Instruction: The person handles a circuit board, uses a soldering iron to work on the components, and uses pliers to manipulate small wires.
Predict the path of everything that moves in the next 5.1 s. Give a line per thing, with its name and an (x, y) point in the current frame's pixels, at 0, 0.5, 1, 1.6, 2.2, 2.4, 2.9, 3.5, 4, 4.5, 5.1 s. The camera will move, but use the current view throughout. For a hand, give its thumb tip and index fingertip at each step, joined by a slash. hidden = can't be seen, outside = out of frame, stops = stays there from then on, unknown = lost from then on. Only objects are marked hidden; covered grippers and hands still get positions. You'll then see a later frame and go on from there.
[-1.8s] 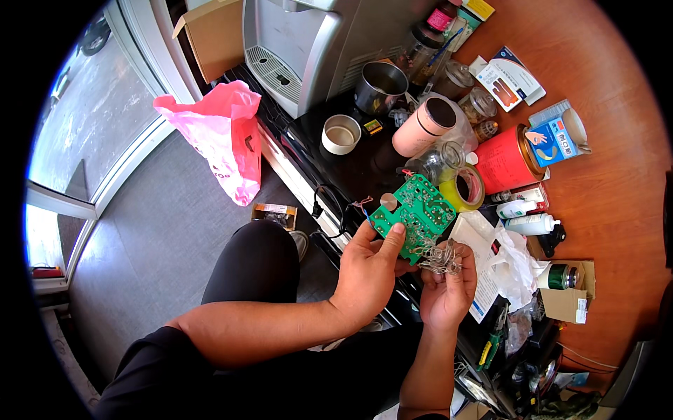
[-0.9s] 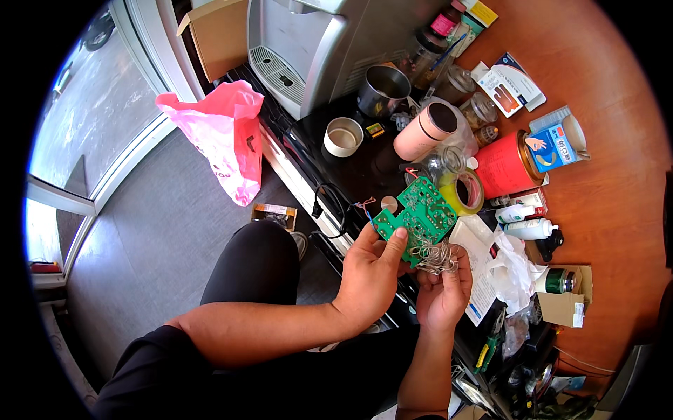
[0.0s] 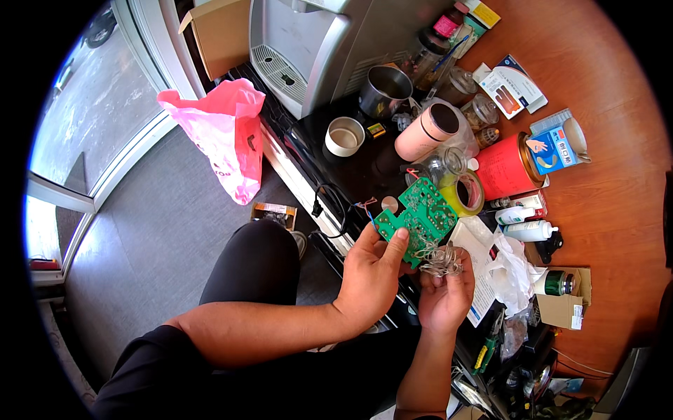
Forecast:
green circuit board: (419, 219) (417, 218) (417, 218) (420, 220) (409, 208) (411, 210) (402, 199) (412, 205) (416, 212) (417, 213) (425, 214)
tangled bundle of solder wire: (442, 260) (436, 257) (435, 257) (446, 258) (457, 262) (455, 270) (444, 253) (441, 245) stops
left hand: (404, 232)/(406, 226) (403, 232)/(405, 224) (403, 231)/(406, 223) (404, 230)/(408, 227) (394, 220)/(399, 220) (395, 221)/(400, 220) (385, 212)/(390, 214) (387, 220)/(401, 217) (390, 224)/(403, 227) (394, 224)/(405, 227) (398, 227)/(413, 226)
right hand: (457, 262)/(450, 253) (453, 259)/(446, 250) (451, 260)/(445, 250) (453, 264)/(447, 250) (467, 275)/(463, 253) (469, 282)/(465, 257) (449, 268)/(454, 264) (436, 267)/(446, 265) (431, 261)/(441, 258) stops

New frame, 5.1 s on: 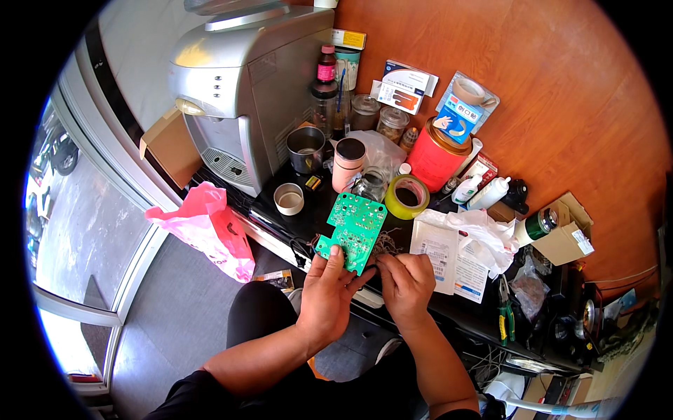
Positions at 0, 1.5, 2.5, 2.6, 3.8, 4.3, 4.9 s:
green circuit board: (352, 231) (357, 231) (361, 234) (362, 235) (374, 236) stops
tangled bundle of solder wire: (384, 247) (388, 251) (380, 267) (382, 268) (385, 273) (389, 271) (438, 229)
left hand: (333, 248)/(349, 244) (337, 252)/(346, 245) (342, 249)/(352, 244) (343, 249)/(352, 244) (360, 252)/(364, 240) (359, 243)/(365, 234) (357, 248)/(363, 240)
right hand: (382, 264)/(385, 257) (382, 276)/(376, 261) (400, 270)/(402, 267) (399, 271)/(402, 269) (396, 273)/(398, 272) (403, 274)/(396, 276) (440, 254)/(429, 253)

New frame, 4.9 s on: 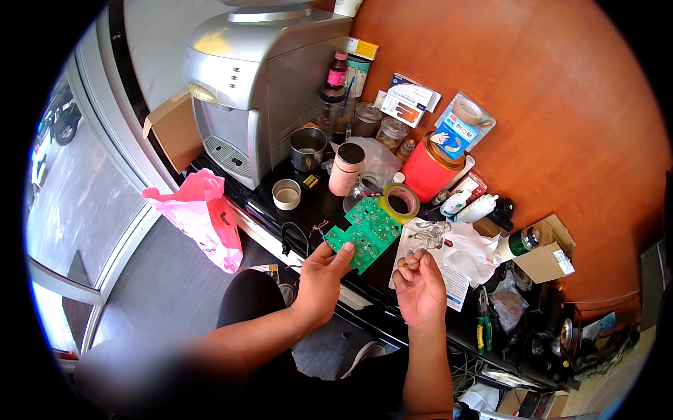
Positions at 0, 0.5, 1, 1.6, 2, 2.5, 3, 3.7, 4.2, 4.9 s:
tangled bundle of solder wire: (427, 235) (415, 243) (404, 250) (404, 249) (410, 248) (399, 255) stops
right hand: (427, 258)/(416, 256) (397, 255)/(392, 253) (386, 266)/(382, 264) (387, 265)/(384, 266) (394, 265)/(389, 269) (389, 270)/(388, 270) (388, 270)/(388, 270) (390, 268)/(391, 266) (386, 267)/(387, 264) (385, 269)/(390, 264)

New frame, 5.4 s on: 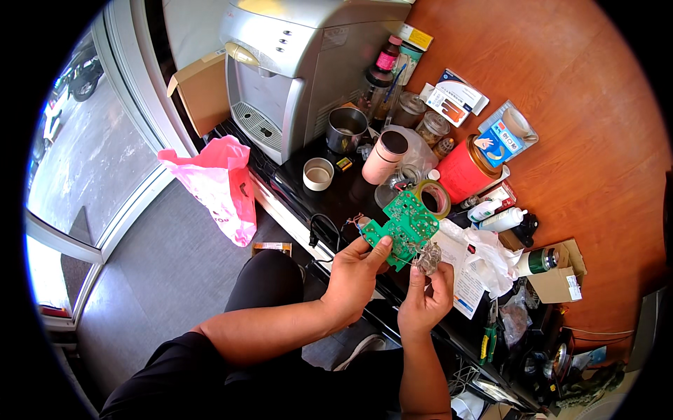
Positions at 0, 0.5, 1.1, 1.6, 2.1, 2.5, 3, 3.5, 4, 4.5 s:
green circuit board: (403, 229) (403, 229) (402, 229) (405, 229) (405, 229) (392, 218) (376, 206) (378, 209) (375, 224) (351, 207)
tangled bundle of solder wire: (428, 257) (430, 256) (427, 258) (431, 258) (447, 266) (454, 255) (429, 239) (434, 240) (468, 244) (480, 255)
left hand: (387, 238)/(397, 238) (388, 238)/(398, 238) (388, 239)/(397, 239) (389, 239)/(399, 237) (388, 239)/(397, 237) (375, 231)/(385, 231) (358, 220)/(368, 220) (362, 220)/(370, 223) (358, 238)/(365, 239) (335, 219)/(348, 223)
right hand: (414, 266)/(420, 265) (419, 267)/(420, 264) (413, 267)/(418, 264) (415, 263)/(420, 261) (430, 269)/(432, 264) (439, 261)/(438, 258) (419, 253)/(421, 252) (425, 255)/(426, 255) (454, 259)/(456, 259) (466, 269)/(467, 268)

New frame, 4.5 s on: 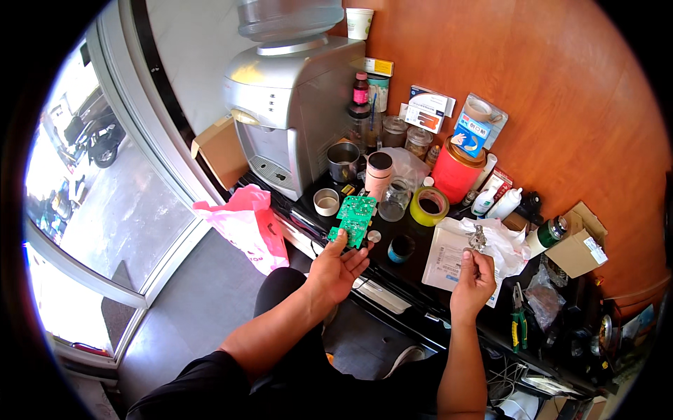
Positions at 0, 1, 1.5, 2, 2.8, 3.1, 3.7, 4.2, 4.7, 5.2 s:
green circuit board: (353, 220) (364, 229) (338, 234) (342, 243) (338, 243) (357, 228) (368, 227) (378, 226) (388, 229) (383, 239)
tangled bundle of solder wire: (476, 238) hidden hidden hidden (487, 245) (464, 246) (480, 250) (482, 256) stops
small blue and black cup: (401, 249) (401, 249) (401, 249) (401, 249) (401, 249) (401, 249) (401, 249) (417, 240) (427, 237) (432, 238)
left hand: (341, 232)/(353, 235) (350, 240)/(358, 240) (331, 247)/(337, 250) (330, 251)/(341, 248) (325, 255)/(335, 257) (348, 240)/(357, 244) (364, 237)/(372, 240) (375, 234)/(380, 237) (388, 235)/(387, 236) (379, 245)/(382, 249)

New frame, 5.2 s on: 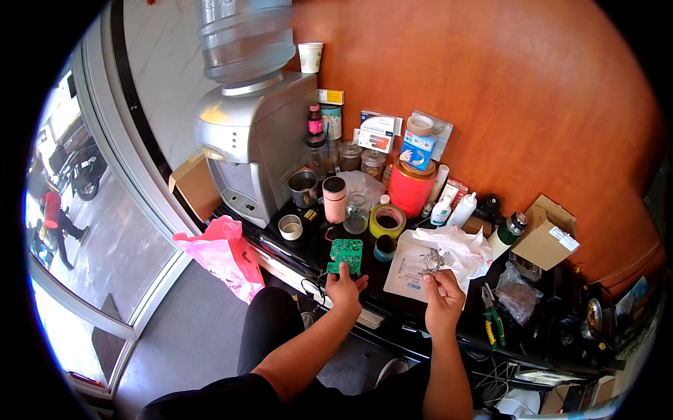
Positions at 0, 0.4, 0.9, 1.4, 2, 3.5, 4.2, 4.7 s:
tangled bundle of solder wire: (432, 260) (432, 247) (428, 241) (424, 243) (424, 240) (436, 244) stops
left hand: (342, 261)/(345, 265) (345, 258)/(351, 264) (347, 262)/(352, 265) (346, 269)/(351, 268) (351, 270)/(354, 267) (356, 261)/(358, 264) (360, 265)/(357, 269) (363, 265)/(359, 271)
right hand: (423, 278)/(426, 276) (422, 265)/(423, 263) (419, 260)/(420, 256) (417, 262)/(417, 257) (416, 258)/(414, 252) (428, 262)/(425, 256) stops

